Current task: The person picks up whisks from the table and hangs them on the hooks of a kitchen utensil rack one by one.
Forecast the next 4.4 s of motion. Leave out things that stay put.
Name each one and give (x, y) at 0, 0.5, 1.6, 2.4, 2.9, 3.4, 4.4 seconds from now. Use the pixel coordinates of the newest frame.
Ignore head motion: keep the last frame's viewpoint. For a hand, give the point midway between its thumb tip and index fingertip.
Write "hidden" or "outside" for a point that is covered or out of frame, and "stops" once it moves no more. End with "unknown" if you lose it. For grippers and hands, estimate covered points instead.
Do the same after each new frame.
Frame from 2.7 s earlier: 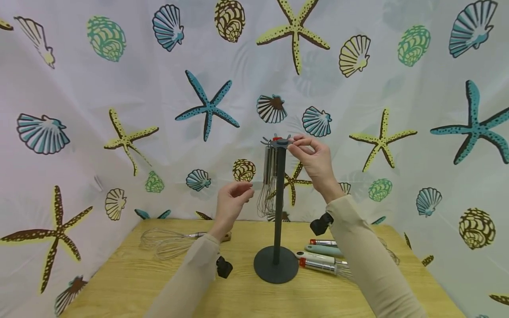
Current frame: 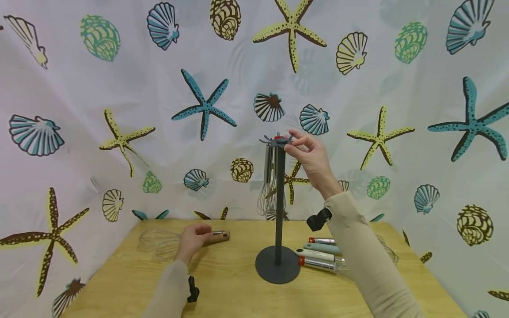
wooden-handled whisk: (192, 242) (193, 242) (194, 247) (197, 251) (201, 250) (205, 241) (214, 223)
left hand: (204, 223) (205, 226) (204, 233) (207, 238) (211, 235) (215, 224) (216, 205)

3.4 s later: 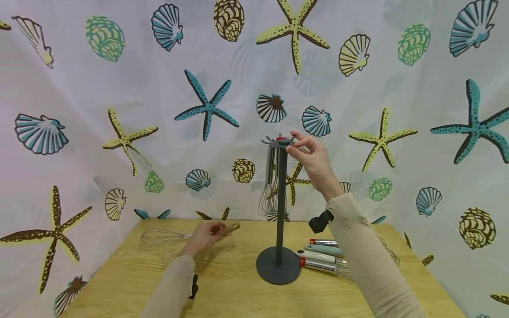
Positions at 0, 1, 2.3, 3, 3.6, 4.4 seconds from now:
wooden-handled whisk: (207, 241) (215, 223) (231, 210) (243, 204) (245, 200) (247, 190)
left hand: (216, 224) (217, 205) (225, 192) (233, 185) (233, 180) (235, 168)

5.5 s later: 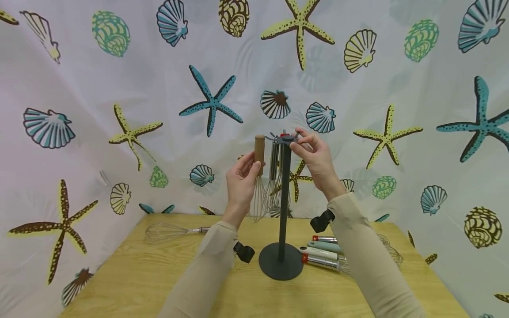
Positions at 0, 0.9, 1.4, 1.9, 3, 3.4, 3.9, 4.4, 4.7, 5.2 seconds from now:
left hand: (245, 156) (249, 155) (253, 155) (253, 156) (250, 161) (241, 170) (234, 176) (232, 183) (230, 185) (230, 189)

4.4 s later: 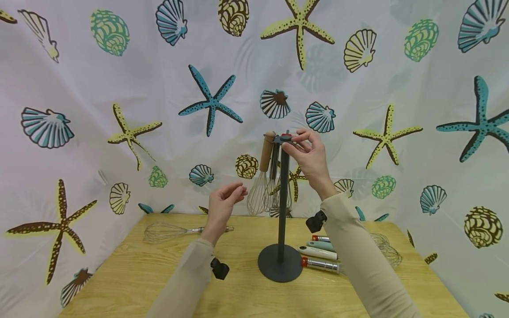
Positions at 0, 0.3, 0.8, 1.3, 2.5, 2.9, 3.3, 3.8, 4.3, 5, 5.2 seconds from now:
steel-handled whisk: (187, 231) (187, 231) (187, 231) (187, 231) (187, 231) (187, 231) (187, 231) (188, 231) (190, 232) (193, 242) (194, 244)
left hand: (232, 183) (229, 185) (230, 189) (226, 199) (206, 214) (200, 213) (198, 216) (199, 218) (202, 222) (203, 231) (205, 233)

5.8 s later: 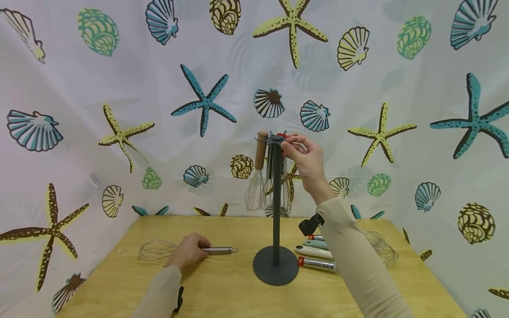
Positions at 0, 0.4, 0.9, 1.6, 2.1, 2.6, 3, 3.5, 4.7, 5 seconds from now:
steel-handled whisk: (188, 251) (191, 251) (191, 252) (197, 231) (207, 219) (212, 210) (216, 206) (224, 199) (239, 184) (242, 182)
left hand: (202, 241) (206, 241) (207, 240) (208, 213) (209, 204) (208, 191) (212, 186) (218, 178) (231, 164) (233, 162)

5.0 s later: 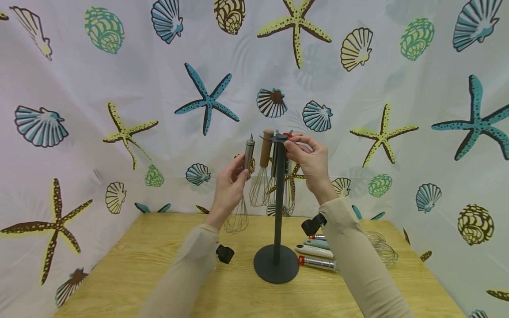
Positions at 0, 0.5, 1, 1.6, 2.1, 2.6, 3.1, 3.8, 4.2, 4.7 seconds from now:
steel-handled whisk: (244, 180) (251, 180) (253, 182) (254, 183) (254, 183) (257, 184) (264, 186) stops
left hand: (235, 161) (241, 160) (245, 164) (245, 164) (246, 164) (248, 164) (252, 166) (249, 163) (247, 158) (243, 143)
right hand: (272, 144) (273, 144) (273, 145) (274, 145) (274, 144) (274, 144) (273, 145) (275, 139) (283, 145) (282, 159)

